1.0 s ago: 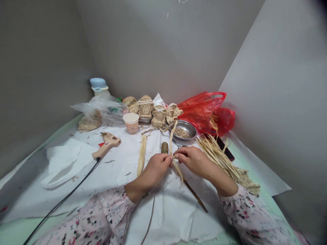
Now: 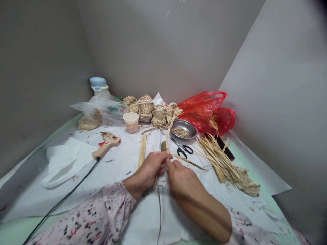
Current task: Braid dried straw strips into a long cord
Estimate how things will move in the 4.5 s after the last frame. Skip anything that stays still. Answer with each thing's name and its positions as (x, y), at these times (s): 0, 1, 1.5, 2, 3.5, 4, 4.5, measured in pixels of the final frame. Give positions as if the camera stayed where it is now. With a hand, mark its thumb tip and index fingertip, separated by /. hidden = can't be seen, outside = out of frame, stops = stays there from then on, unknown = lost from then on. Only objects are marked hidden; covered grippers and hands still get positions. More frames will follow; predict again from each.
braided straw cord: (167, 144) (173, 146) (170, 145) (168, 143) (163, 142) stops
dried straw strip: hidden hidden hidden (197, 128) (183, 165) (181, 170) (173, 168)
left hand: (172, 151)/(170, 160) (178, 157)/(177, 167) (176, 155)/(175, 164) (175, 154)/(176, 162) (171, 149)/(167, 156) (172, 149)/(168, 155) (172, 149)/(170, 155)
right hand: (174, 172)/(168, 165) (181, 146)/(182, 154) (208, 157)/(207, 157) (193, 138)/(190, 137) (180, 157)/(173, 152) (177, 161)/(169, 159) (175, 163)/(168, 160)

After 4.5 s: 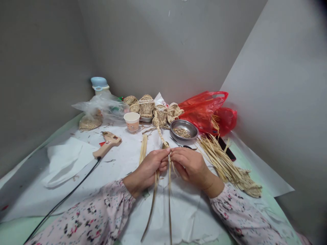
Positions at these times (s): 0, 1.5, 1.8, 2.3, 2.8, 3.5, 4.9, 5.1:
braided straw cord: (164, 142) (165, 142) (169, 142) (171, 145) stops
left hand: (173, 150)/(171, 156) (171, 150)/(171, 157) (174, 152)/(175, 160) (173, 156)/(174, 164) (171, 157)/(172, 165) (174, 162)/(172, 165) (177, 155)/(173, 166) (177, 155)/(172, 165)
right hand: (176, 163)/(169, 161) (181, 155)/(174, 146) (177, 153)/(172, 158) (175, 155)/(174, 159) (175, 157)/(173, 160) (176, 152)/(173, 155) (175, 156)/(173, 160) (176, 155)/(172, 158)

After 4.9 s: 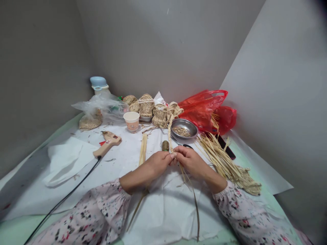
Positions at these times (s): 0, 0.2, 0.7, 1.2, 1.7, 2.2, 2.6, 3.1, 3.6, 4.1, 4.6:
dried straw strip: hidden hidden hidden hidden hidden (210, 120) (197, 155) (190, 180) (184, 181) (165, 180) (165, 182)
left hand: (177, 154)/(173, 165) (176, 154)/(172, 164) (173, 153)/(169, 161) (172, 149)/(172, 157) (172, 151)/(173, 156) (173, 151)/(175, 158) (172, 149)/(174, 154) (173, 149)/(171, 156) (173, 150)/(169, 156) (175, 152)/(175, 159) (175, 153)/(176, 161)
right hand: (175, 155)/(172, 159) (176, 154)/(172, 157) (176, 162)/(173, 164) (180, 165)/(179, 168) (214, 160)/(211, 158) (203, 136)/(202, 139) (185, 152)/(180, 146) (178, 162)/(171, 157) (178, 168)/(166, 165) (178, 152)/(170, 151) (176, 154)/(173, 156)

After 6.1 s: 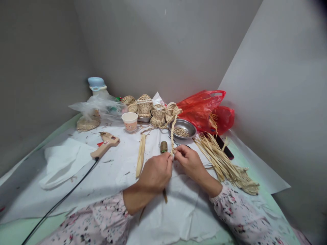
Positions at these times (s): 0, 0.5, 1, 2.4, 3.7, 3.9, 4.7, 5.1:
braided straw cord: (172, 142) (174, 142) (173, 141) (165, 143) (168, 144) (168, 144) (165, 142) (162, 141)
dried straw strip: hidden hidden hidden hidden (211, 147) (208, 125) (189, 181) (181, 193)
left hand: (171, 157)/(171, 165) (176, 167)/(172, 171) (168, 145)/(172, 151) (172, 152)/(164, 161) (172, 153)/(169, 163) (172, 154)/(170, 162) (171, 151)/(164, 159) (168, 150)/(164, 158)
right hand: (176, 153)/(174, 155) (174, 150)/(173, 154) (175, 149)/(175, 154) (173, 167)/(168, 164) (214, 151)/(214, 154) (209, 136)/(209, 139) (175, 159)/(165, 154) (171, 162)/(163, 161)

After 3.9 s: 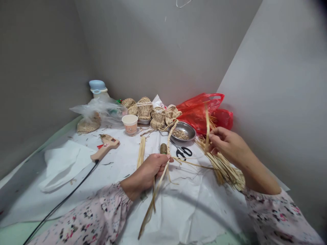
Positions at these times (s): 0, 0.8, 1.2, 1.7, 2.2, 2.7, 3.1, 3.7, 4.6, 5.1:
braided straw cord: (168, 146) (164, 144) (162, 143) (161, 143) (162, 144) (164, 144) (168, 145) (169, 146) (172, 145) (173, 145)
dried straw strip: (207, 128) (189, 184) (181, 196) (186, 195) (169, 198) (159, 198) (156, 196) hidden hidden hidden
left hand: (172, 156)/(170, 165) (171, 154)/(164, 161) (168, 152)/(163, 160) (169, 152)/(166, 159) (170, 153)/(165, 162) (170, 153)/(170, 161) (171, 157)/(171, 165) (169, 160)/(171, 167) (168, 158)/(166, 163) (170, 170)/(169, 172)
right hand: (208, 139)/(208, 141) (175, 162)/(165, 156) (171, 164)/(163, 163) (170, 168)/(160, 164) (177, 166)/(170, 162) (178, 157)/(173, 151) (174, 157)/(170, 163) (173, 160)/(169, 163) (175, 158)/(173, 161) (175, 155)/(173, 158)

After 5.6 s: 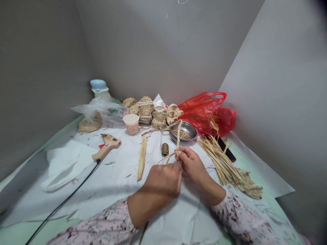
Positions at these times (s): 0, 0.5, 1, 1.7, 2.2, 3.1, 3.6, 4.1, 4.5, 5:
braided straw cord: (178, 144) (173, 144) (173, 145) (166, 145) (168, 145) (170, 145) (169, 145) (169, 146) (168, 145) (167, 144)
dried straw strip: hidden hidden hidden hidden hidden hidden (214, 146) (203, 123) (179, 155) (180, 170)
left hand: (179, 172)/(177, 174) (176, 156)/(175, 167) (176, 158)/(175, 168) (173, 154)/(167, 166) (174, 154)/(174, 162) (175, 155)/(167, 166) (174, 155)/(168, 166) (174, 156)/(169, 166) (172, 155)/(170, 163) (172, 155)/(170, 163)
right hand: (178, 154)/(178, 157) (176, 158)/(175, 162) (178, 157)/(174, 159) (175, 170)/(170, 164) (177, 175)/(171, 171) (219, 160)/(215, 158) (217, 159)/(213, 157) (200, 136)/(199, 138) (183, 156)/(179, 152) (178, 173)/(171, 171)

